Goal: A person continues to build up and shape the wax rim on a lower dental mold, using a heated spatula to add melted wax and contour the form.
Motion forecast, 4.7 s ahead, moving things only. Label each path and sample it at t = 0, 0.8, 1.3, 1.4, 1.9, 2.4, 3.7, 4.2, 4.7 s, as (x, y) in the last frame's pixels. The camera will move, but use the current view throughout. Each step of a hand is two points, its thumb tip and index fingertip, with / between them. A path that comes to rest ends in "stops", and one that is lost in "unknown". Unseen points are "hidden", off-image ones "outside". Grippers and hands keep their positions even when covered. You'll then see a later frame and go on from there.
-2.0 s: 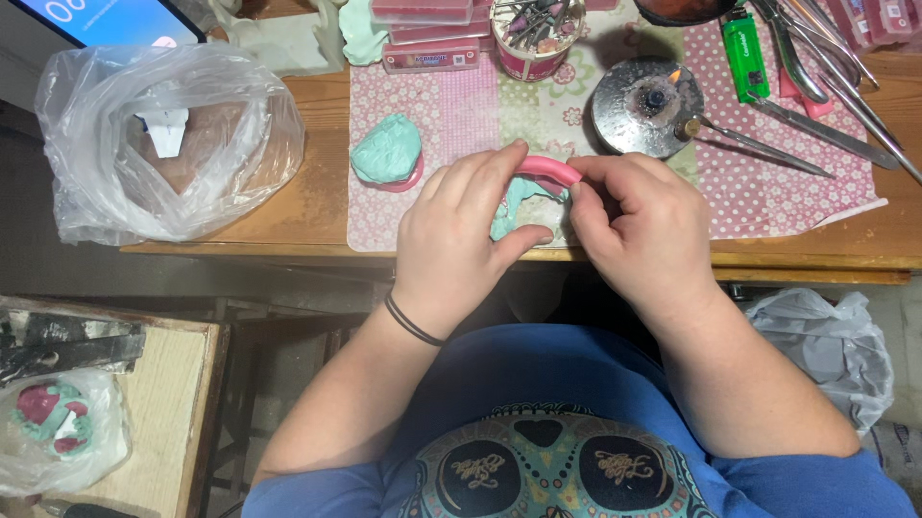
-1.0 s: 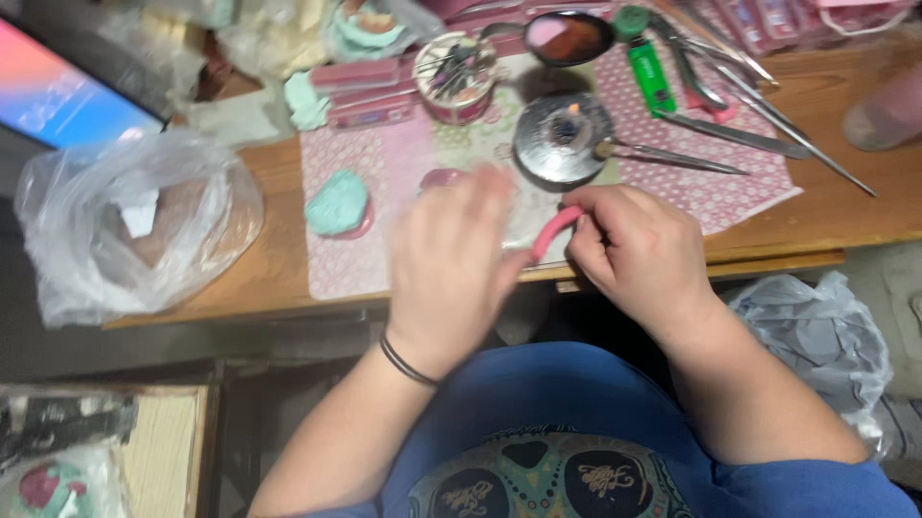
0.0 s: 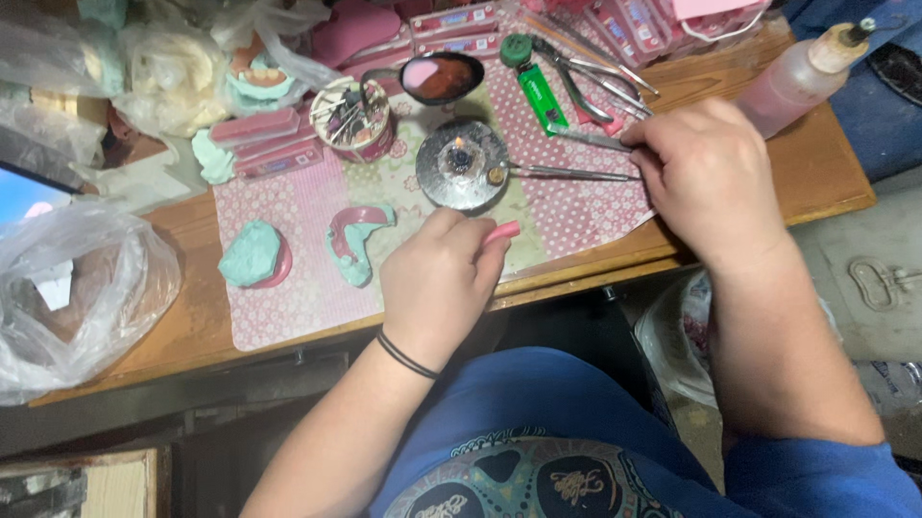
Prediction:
pink wax roll: (500, 233) (490, 231) (489, 230) (491, 230) (492, 229) (492, 229) (523, 291) (471, 248) (471, 252)
flat steel scalpel: (605, 141) (525, 244) (516, 243) (517, 242) (517, 242) (513, 244) (627, 161) (622, 172) (622, 172)
left hand: (509, 232)/(492, 232) (497, 226)/(473, 242) (496, 224)/(482, 235) (495, 224)/(483, 235) (498, 225)/(478, 241) (497, 227)/(479, 240) (536, 288)/(526, 281) (482, 251)/(484, 236) (486, 256)/(488, 242)
right hand: (631, 149)/(632, 144) (559, 278)/(541, 237) (562, 276)/(532, 241) (561, 276)/(534, 242) (563, 279)/(536, 241) (553, 288)/(534, 244) (649, 164)/(645, 151) (523, 245)/(514, 212) (554, 166)/(535, 158)

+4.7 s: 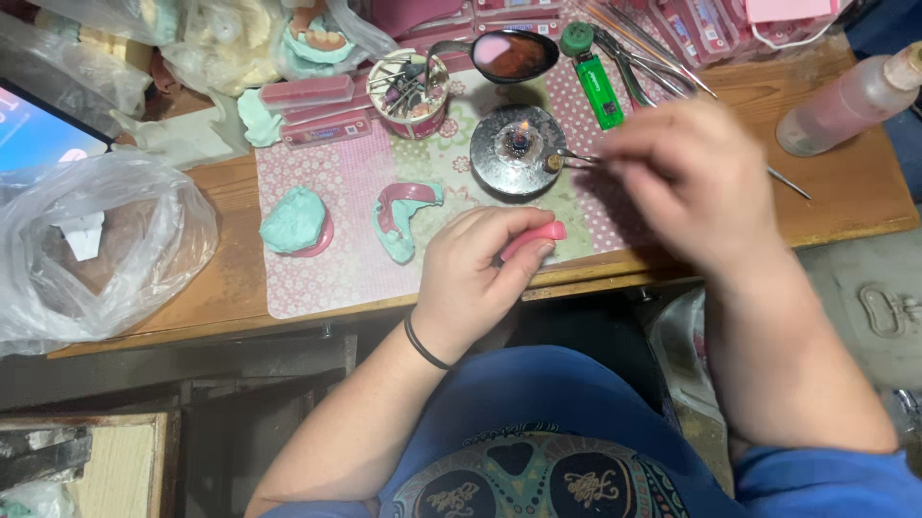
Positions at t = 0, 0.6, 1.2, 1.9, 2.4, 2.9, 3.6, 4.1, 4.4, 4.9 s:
pink wax roll: (533, 236) (531, 240) (526, 224) (540, 125) (515, 126) (545, 127) (502, 161) (473, 205) (473, 203) (475, 212)
teal lower dental mold: (399, 213) (399, 213) (399, 213) (400, 214) (468, 230) (463, 229) (460, 229) (459, 238) stops
left hand: (549, 241)/(550, 228) (550, 243)/(548, 227) (529, 231)/(520, 217) (438, 253)/(369, 169) (482, 269)/(442, 186) (483, 274)/(441, 188) (482, 277)/(431, 185) (481, 276)/(447, 195) (481, 274)/(452, 199) (464, 270)/(451, 202)
right hand: (622, 157)/(604, 148) (549, 28)/(537, 20) (557, 234)/(555, 208) (564, 134)/(571, 115) (541, 134)/(547, 112) (569, 136)/(579, 117) (527, 172)/(538, 154) (500, 210)/(501, 193) (495, 210)/(498, 194) (500, 215)/(494, 206)

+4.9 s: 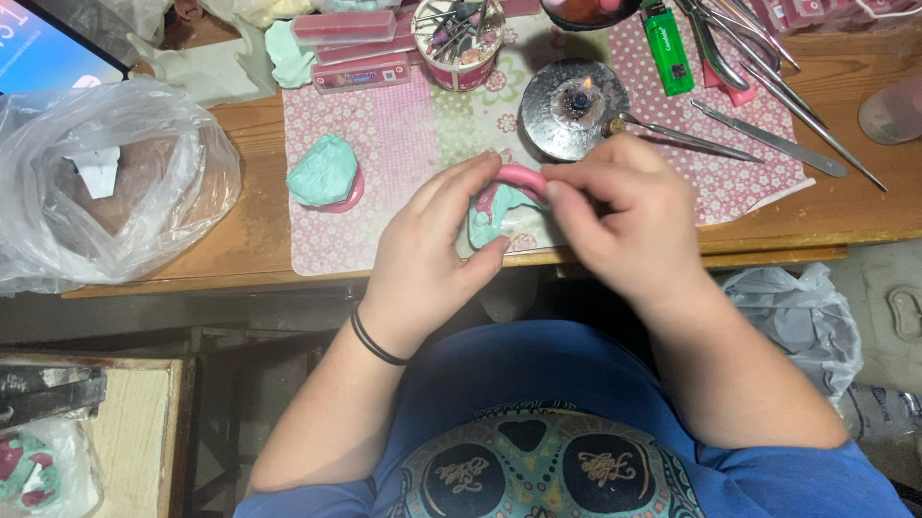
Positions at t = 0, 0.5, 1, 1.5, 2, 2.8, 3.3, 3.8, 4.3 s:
teal lower dental mold: (498, 207) (501, 214) (520, 208) stops
left hand: (502, 240)/(497, 164) (496, 242)/(506, 163) (513, 190)/(513, 166) (512, 187)/(502, 176) (509, 190)/(509, 170) (505, 187)/(500, 175) (503, 195)/(503, 173) (509, 191)/(499, 186) (512, 189)/(499, 189)
right hand: (549, 183)/(542, 172) (530, 212)/(551, 189) (537, 199)/(567, 206) (538, 195)/(570, 208) (533, 208)/(551, 191) (529, 203)/(534, 186) (531, 199)/(558, 206) stops

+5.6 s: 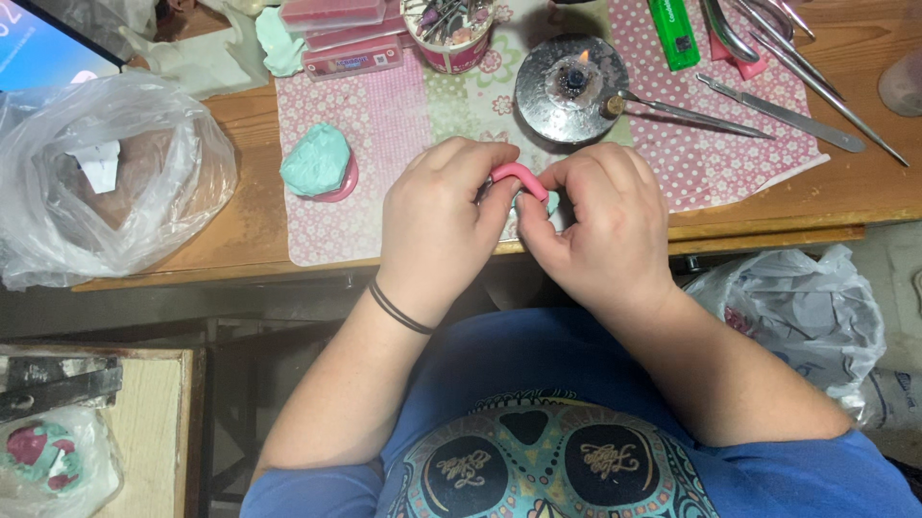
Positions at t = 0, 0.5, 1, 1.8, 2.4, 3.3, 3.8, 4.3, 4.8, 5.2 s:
pink wax roll: (520, 173) (518, 173) (473, 167) (452, 197) (439, 163) (439, 163) (439, 144) (435, 136) stops
teal lower dental mold: (516, 199) (511, 195) (476, 196) (474, 192) (467, 172) (467, 172) (466, 159) (482, 144) stops
small pink wax chunk: (752, 66) (752, 66) (752, 66) (752, 66) (752, 66) (752, 66) (772, 59) (604, 157) (576, 184) (549, 188)
left hand: (509, 180)/(513, 158) (511, 195)/(501, 157) (497, 260)/(443, 121) (491, 231)/(405, 115) (465, 215)/(405, 108) (480, 201)/(423, 83) (472, 196)/(421, 78) (480, 193)/(412, 79) (578, 217)/(566, 154) (566, 189)/(553, 171)
right hand: (528, 189)/(550, 192) (523, 213)/(550, 175) (543, 192)/(559, 176) (528, 171)/(521, 157) (554, 182)/(541, 175) (787, 29)/(807, 15) (766, 63)/(788, 47) (610, 154)/(609, 150) (579, 186)/(616, 189) (713, 114)/(723, 112)

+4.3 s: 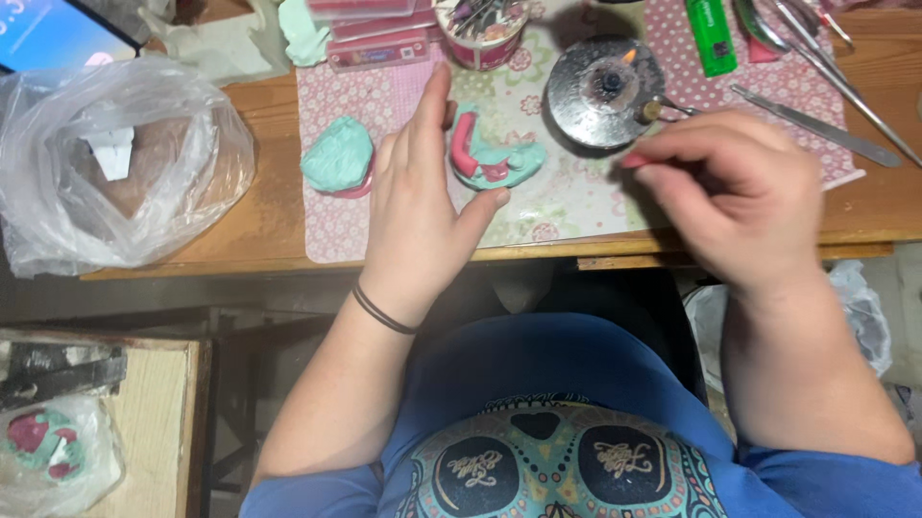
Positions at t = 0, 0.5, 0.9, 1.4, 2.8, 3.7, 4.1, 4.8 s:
small pink wax chunk: (634, 161) (608, 188) (581, 192) (540, 86) (541, 137) (604, 69) (613, 53) outside
metal wax spatula: (689, 111) (689, 111) (727, 125) (769, 126) (706, 191) (736, 122) (730, 123) (891, 19)
left hand: (502, 193)/(441, 75) (608, 223)/(600, 158) (597, 194)/(585, 175) (527, 87)/(535, 72) (540, 140)/(551, 125) (502, 100)/(518, 69) (505, 102)/(520, 72) (500, 83)/(507, 57)
right hand: (641, 159)/(640, 155) (609, 190)/(648, 195) (748, 121)/(757, 119) (753, 119)/(759, 109) (607, 172)/(636, 158) (677, 93)/(717, 106) (674, 103)/(713, 96) outside

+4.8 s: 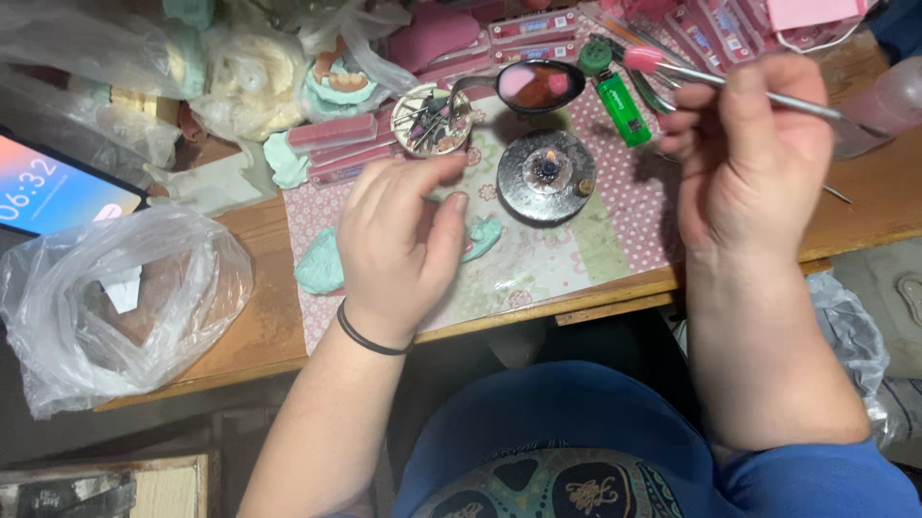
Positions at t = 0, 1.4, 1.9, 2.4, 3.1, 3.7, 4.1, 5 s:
small pink wax chunk: (641, 59) (645, 65) (660, 53) (552, 116) (610, 103) (604, 135) (538, 142) (583, 156)
metal wax spatula: (756, 95) (640, 158) (647, 146) (660, 146) (715, 125) (728, 131) (654, 146) (707, 149)
round metal alcohol burner: (546, 177) (544, 172) (539, 152) stops
left hand: (457, 191)/(460, 170) (508, 220)/(480, 198) (503, 217)/(478, 207) (503, 212)/(480, 217) stops
right hand: (737, 70)/(750, 83) (564, 214)/(616, 166) (589, 169)/(613, 139) (634, 127)/(633, 122) (728, 107)/(721, 119) (747, 108)/(713, 119) (635, 136)/(620, 131) (735, 125)/(712, 132)

